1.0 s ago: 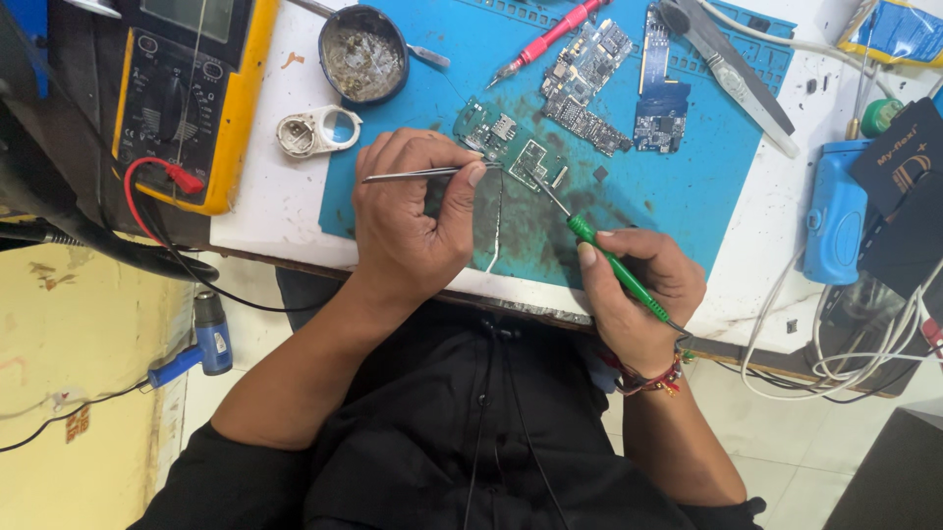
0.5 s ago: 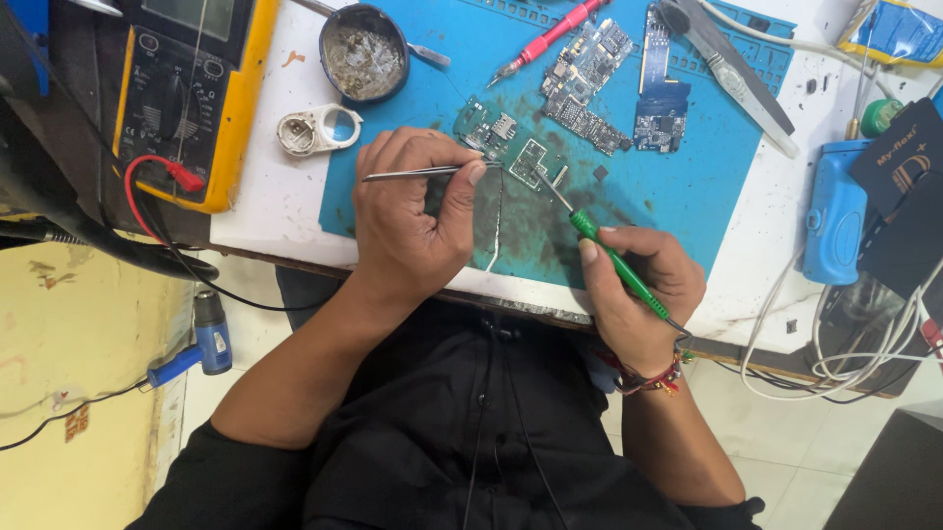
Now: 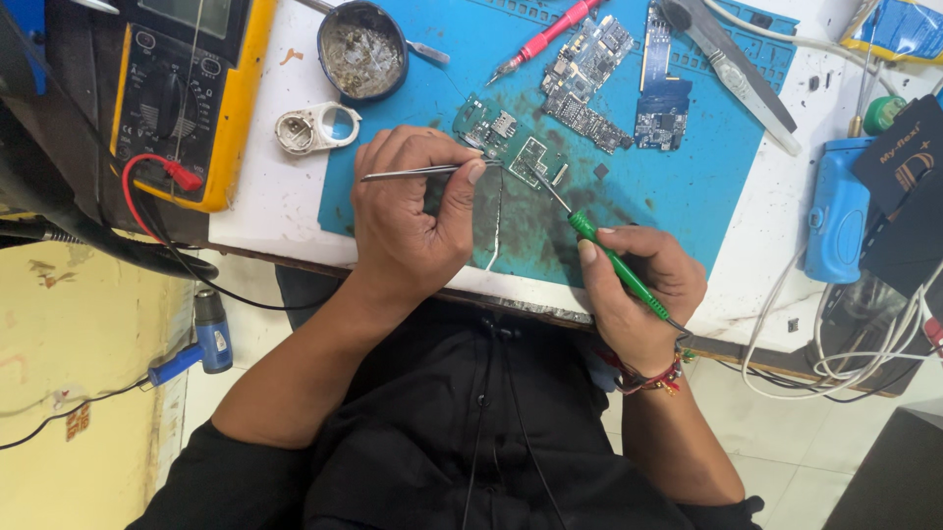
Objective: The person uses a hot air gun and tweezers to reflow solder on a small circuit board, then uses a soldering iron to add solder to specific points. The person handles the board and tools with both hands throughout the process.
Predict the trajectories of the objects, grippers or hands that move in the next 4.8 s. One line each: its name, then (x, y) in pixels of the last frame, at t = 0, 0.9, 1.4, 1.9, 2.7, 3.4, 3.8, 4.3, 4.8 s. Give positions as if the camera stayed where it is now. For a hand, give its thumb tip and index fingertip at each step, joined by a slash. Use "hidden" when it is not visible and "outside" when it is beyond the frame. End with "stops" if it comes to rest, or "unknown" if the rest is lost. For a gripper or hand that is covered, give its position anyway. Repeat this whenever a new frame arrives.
green-handled soldering iron: (601, 247) (599, 249) (603, 248) (607, 251) (609, 252) (860, 290) hidden hidden hidden
metal tweezers: (430, 171) (429, 171) (430, 171) (431, 171) (434, 170) (432, 175) (425, 188) stops
left hand: (478, 162)/(466, 162) (476, 162)/(464, 162) (478, 162)/(465, 162) (480, 163)/(467, 162) (480, 163)/(468, 159) (479, 168)/(467, 163) (475, 184)/(461, 177) stops
right hand: (592, 244)/(608, 233) (592, 247)/(604, 237) (595, 246)/(609, 237) (599, 246)/(613, 240) (606, 245)/(618, 240) (826, 283)/(865, 274) (892, 265)/outside (869, 257)/(929, 214) (849, 230)/(905, 185)

